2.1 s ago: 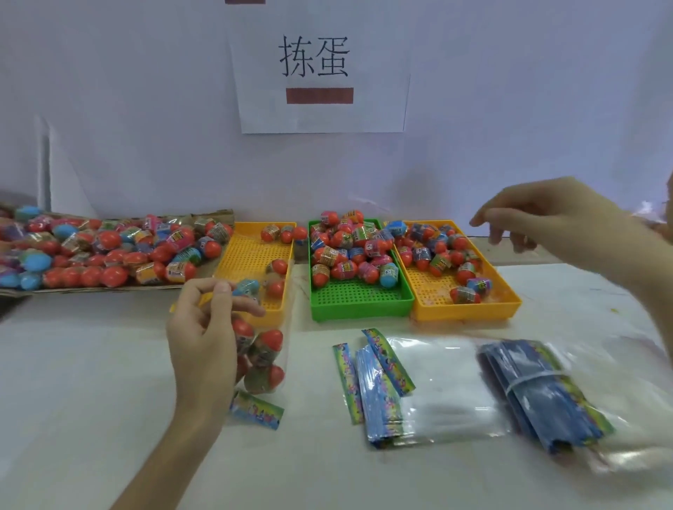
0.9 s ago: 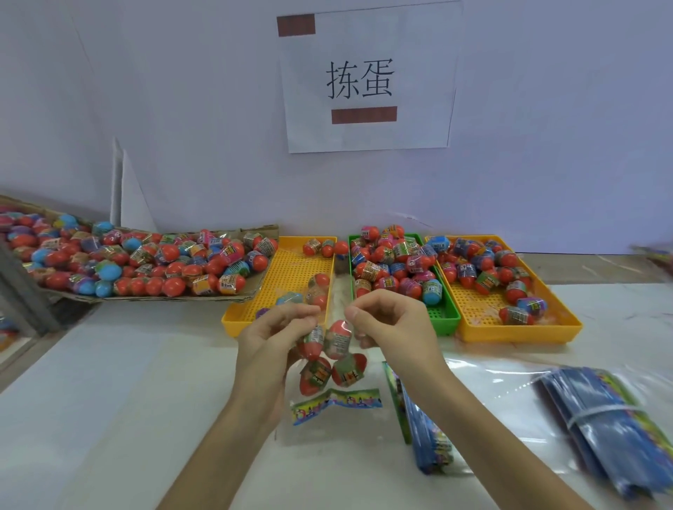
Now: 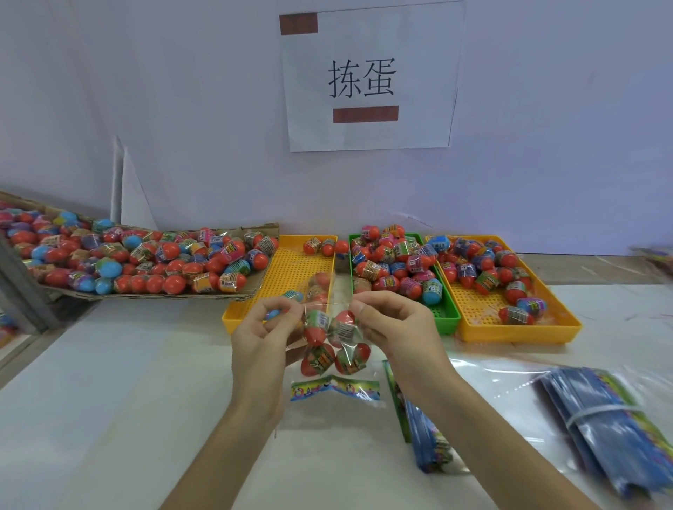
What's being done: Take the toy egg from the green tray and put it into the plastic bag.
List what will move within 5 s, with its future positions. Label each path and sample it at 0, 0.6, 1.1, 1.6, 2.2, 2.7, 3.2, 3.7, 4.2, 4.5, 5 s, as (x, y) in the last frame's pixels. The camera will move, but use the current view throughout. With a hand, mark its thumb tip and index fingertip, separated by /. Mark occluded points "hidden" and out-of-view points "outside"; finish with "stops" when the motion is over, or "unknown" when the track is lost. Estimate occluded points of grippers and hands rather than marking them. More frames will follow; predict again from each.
clear bag filled with red toy eggs: (334, 347) (330, 343) (333, 348) (332, 351) (338, 362) (332, 348) (326, 343) (324, 344) (334, 333) (358, 317) (341, 329)
left hand: (301, 306)/(299, 309) (306, 305)/(315, 299) (308, 303)/(314, 310) (301, 309)/(302, 319) (313, 358)/(322, 321) (311, 313)/(334, 297) (308, 339)/(305, 305) (325, 346)/(334, 322) (321, 333)/(316, 298) (337, 326)/(326, 294) (335, 326)/(331, 307)
right hand: (351, 307)/(350, 300) (354, 308)/(346, 298) (353, 304)/(336, 299) (354, 312)/(340, 316) (366, 324)/(357, 332) (336, 319)/(337, 318) (344, 325)/(328, 302) (301, 327)/(303, 300) (309, 328)/(315, 297) (333, 316)/(346, 274) (311, 350)/(326, 277)

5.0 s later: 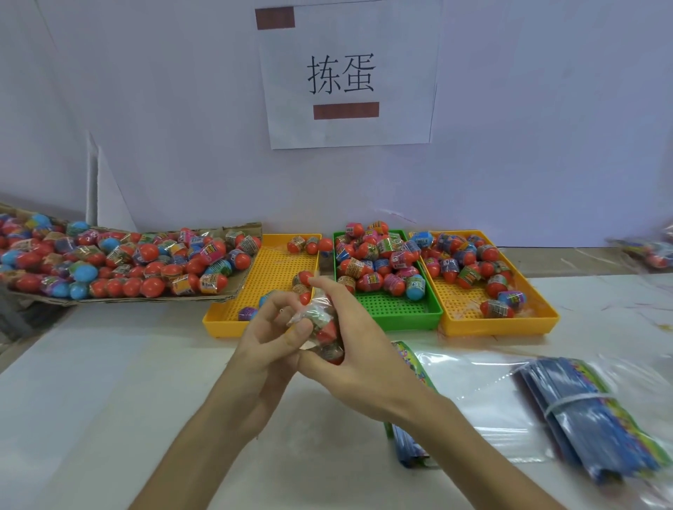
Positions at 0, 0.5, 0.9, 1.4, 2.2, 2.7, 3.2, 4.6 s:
clear bag filled with red toy eggs: (321, 328) (331, 349) (332, 352) (306, 328) (301, 329) (305, 333) (306, 332) hidden
clear plastic bag with colorful header: (473, 384) (473, 384) (473, 384) (473, 384) (473, 384) (473, 384) (473, 384) (451, 309)
left hand: (314, 325)/(310, 306) (331, 327)/(316, 314) (334, 331)/(312, 319) (275, 296)/(296, 292) (265, 290)/(302, 284) (283, 302)/(296, 291) (285, 304)/(296, 292) (290, 317)/(299, 318)
right hand: (290, 350)/(305, 276) (318, 317)/(303, 296) (318, 313)/(306, 322) (326, 290)/(313, 270) (319, 311)/(303, 293) (311, 312)/(312, 300) (320, 306)/(315, 292) (421, 355)/(413, 322)

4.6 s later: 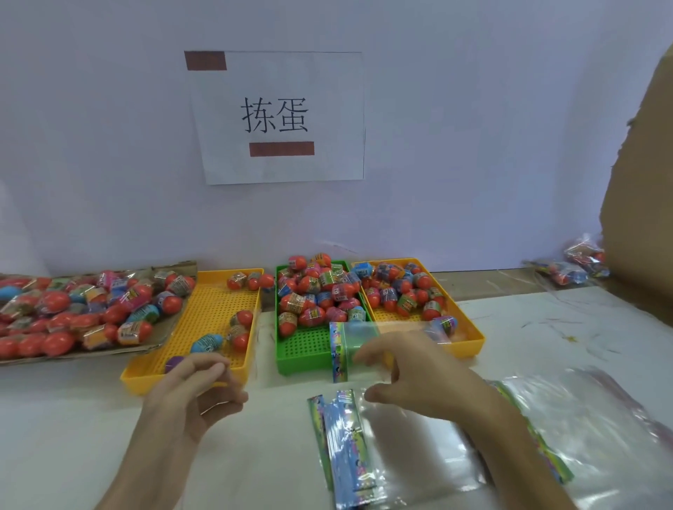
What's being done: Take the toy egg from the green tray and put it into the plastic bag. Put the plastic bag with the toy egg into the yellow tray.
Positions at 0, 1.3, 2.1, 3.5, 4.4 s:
clear plastic bag with colorful header: (384, 344) (258, 370) (254, 372) (259, 380) (286, 356)
left hand: (221, 366)/(231, 367) (234, 371)/(244, 347) (209, 366)/(223, 340) (213, 365)/(230, 343) (234, 365)/(234, 344)
right hand: (361, 391)/(352, 357) (315, 350)/(346, 288) (313, 367)/(309, 350) (318, 361)/(307, 355) (346, 330)/(332, 327)

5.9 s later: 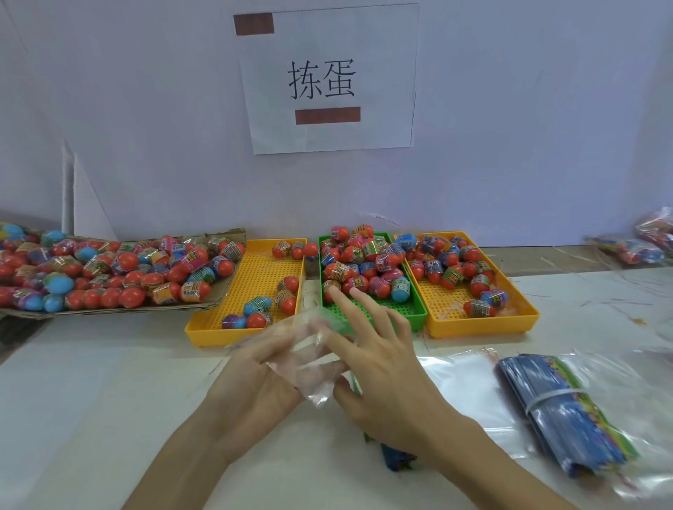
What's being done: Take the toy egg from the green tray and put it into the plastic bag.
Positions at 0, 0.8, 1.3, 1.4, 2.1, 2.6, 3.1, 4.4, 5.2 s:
clear plastic bag with colorful header: (300, 355) (299, 365) (299, 366) (298, 365) (282, 348) (260, 344) (264, 345) (253, 337) (259, 338)
red toy egg with dark green wrapper: (478, 309) (478, 309) (478, 309) (478, 309) (478, 309) (478, 309) hidden (311, 364) (292, 368)
left hand: (301, 329)/(334, 316) (297, 323)/(338, 321) (284, 315)/(332, 321) (282, 314)/(329, 318) (270, 312)/(313, 309) (243, 302)/(281, 298) (250, 303)/(283, 298) (225, 295)/(271, 292) (243, 302)/(281, 293)
right hand: (333, 378)/(309, 326) (313, 397)/(309, 389) (313, 388)/(302, 373) (315, 387)/(298, 373) (310, 379)/(278, 350) (360, 337)/(346, 327) (452, 306)/(442, 316) (328, 372)/(318, 344) (302, 375)/(303, 364)

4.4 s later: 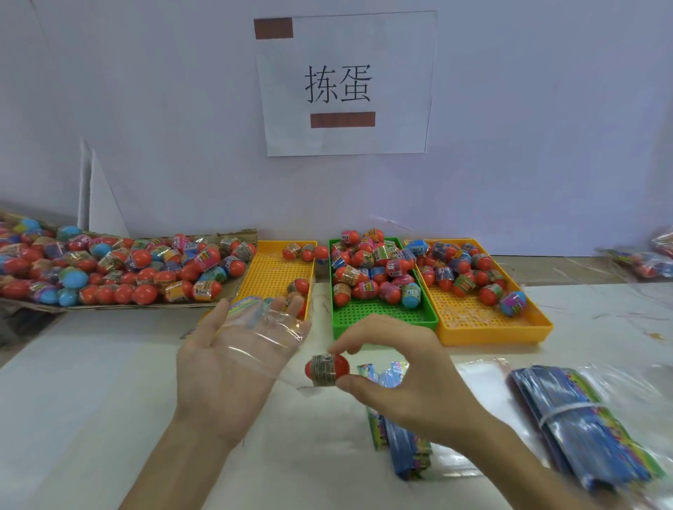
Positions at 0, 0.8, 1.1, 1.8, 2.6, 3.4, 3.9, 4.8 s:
clear plastic bag with colorful header: (265, 339) (270, 339) (280, 341) (323, 359) (292, 336) (281, 328) (284, 330) (286, 332)
red toy egg with dark green wrapper: (326, 368) (306, 372) (317, 353) (338, 336) (294, 322) (268, 312) (285, 317) (288, 319)
blue toy egg: (411, 295) (411, 295) (411, 295) (411, 295) (411, 295) (361, 290) (308, 334) (321, 326)
left hand: (239, 295)/(284, 294) (256, 303)/(293, 295) (278, 313)/(313, 299) (343, 349)/(361, 353) (299, 319)/(305, 322) (261, 305)/(288, 293) (279, 315)/(317, 306) (289, 318)/(323, 319)
right hand: (340, 377)/(331, 348) (314, 379)/(315, 367) (323, 365)/(337, 325) (343, 349)/(350, 317) (412, 309)/(404, 289) (361, 306)/(363, 278) (323, 340)/(331, 324) (314, 337)/(329, 313)

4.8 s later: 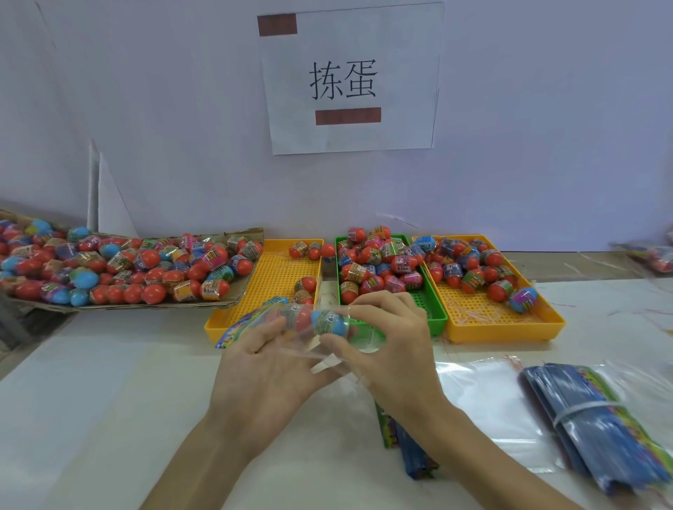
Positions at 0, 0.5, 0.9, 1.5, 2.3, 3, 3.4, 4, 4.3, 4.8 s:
clear plastic bag with colorful header: (294, 330) (293, 329) (294, 329) (283, 320) (275, 381) (275, 401) (269, 399) (306, 407) (300, 418) (313, 407)
red toy egg with dark green wrapper: (297, 318) (290, 318) (284, 320) (272, 311) (257, 359) (261, 368) (262, 371) hidden hidden hidden
blue toy egg: (329, 324) (319, 328) (307, 329) (296, 318) (294, 361) (298, 370) (296, 384) (332, 395) (329, 409) (340, 399)
red toy egg with pink wrapper: (404, 265) (404, 265) (404, 265) (393, 263) (315, 383) (291, 409) (271, 422) (284, 397) (287, 422) (287, 395)
left hand: (297, 316)/(331, 317) (299, 320)/(336, 315) (287, 312)/(315, 308) (267, 300)/(310, 294) (291, 347)/(270, 346) (249, 359)/(321, 345) (256, 366)/(315, 352) (302, 377)/(335, 367) (282, 378)/(327, 375) (310, 382)/(342, 373)
right hand: (322, 335)/(337, 312) (316, 336)/(325, 310) (377, 296)/(367, 284) (388, 274)/(395, 258) (335, 391)/(323, 367) (320, 400)/(309, 377) (291, 423)/(325, 400) (299, 410)/(291, 378) (301, 409)/(290, 392) (300, 401)/(299, 380)

